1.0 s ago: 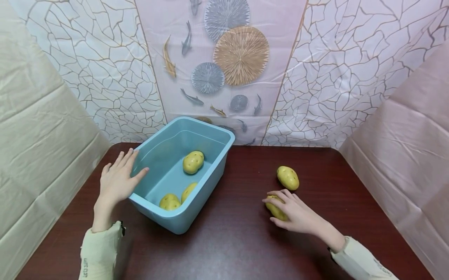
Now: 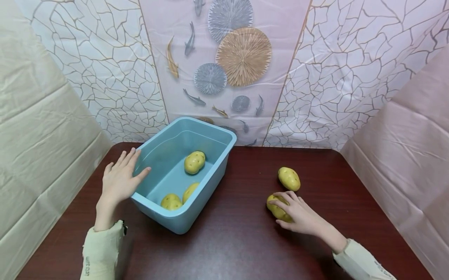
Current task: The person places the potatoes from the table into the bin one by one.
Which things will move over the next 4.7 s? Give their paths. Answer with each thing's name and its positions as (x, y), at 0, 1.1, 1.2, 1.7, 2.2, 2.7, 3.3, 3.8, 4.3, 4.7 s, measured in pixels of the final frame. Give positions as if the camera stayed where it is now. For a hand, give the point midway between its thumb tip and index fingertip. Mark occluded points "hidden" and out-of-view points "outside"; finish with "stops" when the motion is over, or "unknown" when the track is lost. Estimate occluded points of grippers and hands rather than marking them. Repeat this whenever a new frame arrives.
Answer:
yellow potato: (279, 208) (278, 207) (278, 207) (278, 207) (278, 207) (278, 207) (278, 208) (276, 206) (273, 203) (269, 201)
right hand: (276, 210) (275, 210) (275, 211) (275, 211) (275, 210) (275, 211) (276, 211) (273, 209) (270, 206) (266, 204)

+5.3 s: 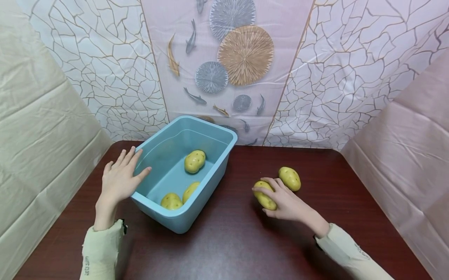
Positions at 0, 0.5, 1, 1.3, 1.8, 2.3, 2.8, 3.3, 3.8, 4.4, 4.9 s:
yellow potato: (266, 195) (264, 191) (259, 188) (258, 186) (255, 182) (251, 180) (247, 176) (240, 172) (235, 167) (229, 163) (223, 159)
right hand: (262, 199) (260, 195) (256, 192) (254, 190) (252, 187) (248, 184) (243, 180) (237, 177) (231, 172) (224, 169) (219, 164)

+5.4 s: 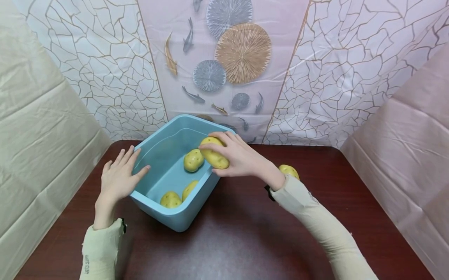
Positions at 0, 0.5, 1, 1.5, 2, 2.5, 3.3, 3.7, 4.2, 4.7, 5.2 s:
yellow potato: (215, 152) (208, 148) (202, 140) (198, 135) (195, 131) (193, 130) (190, 129) (189, 130) (188, 131) (188, 131) (184, 164)
right hand: (211, 159) (205, 154) (198, 146) (195, 141) (192, 137) (189, 134) (186, 134) (186, 135) (184, 136) (184, 136) (182, 132)

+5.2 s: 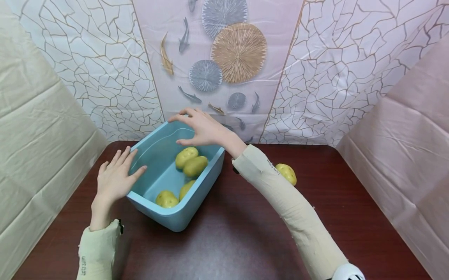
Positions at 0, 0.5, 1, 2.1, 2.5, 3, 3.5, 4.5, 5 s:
right hand: (178, 132) (185, 137) (189, 138) (199, 140) (202, 143) (207, 146) (212, 150) (225, 160) (230, 165)

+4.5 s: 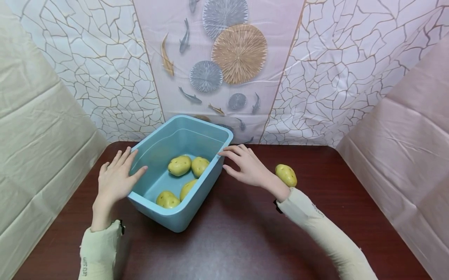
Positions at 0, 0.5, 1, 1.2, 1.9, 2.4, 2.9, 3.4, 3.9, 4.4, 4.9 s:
right hand: (226, 160) (231, 166) (238, 173) (239, 176) (251, 183) (264, 179) (273, 180) (281, 183) (283, 182) (285, 179) (285, 177)

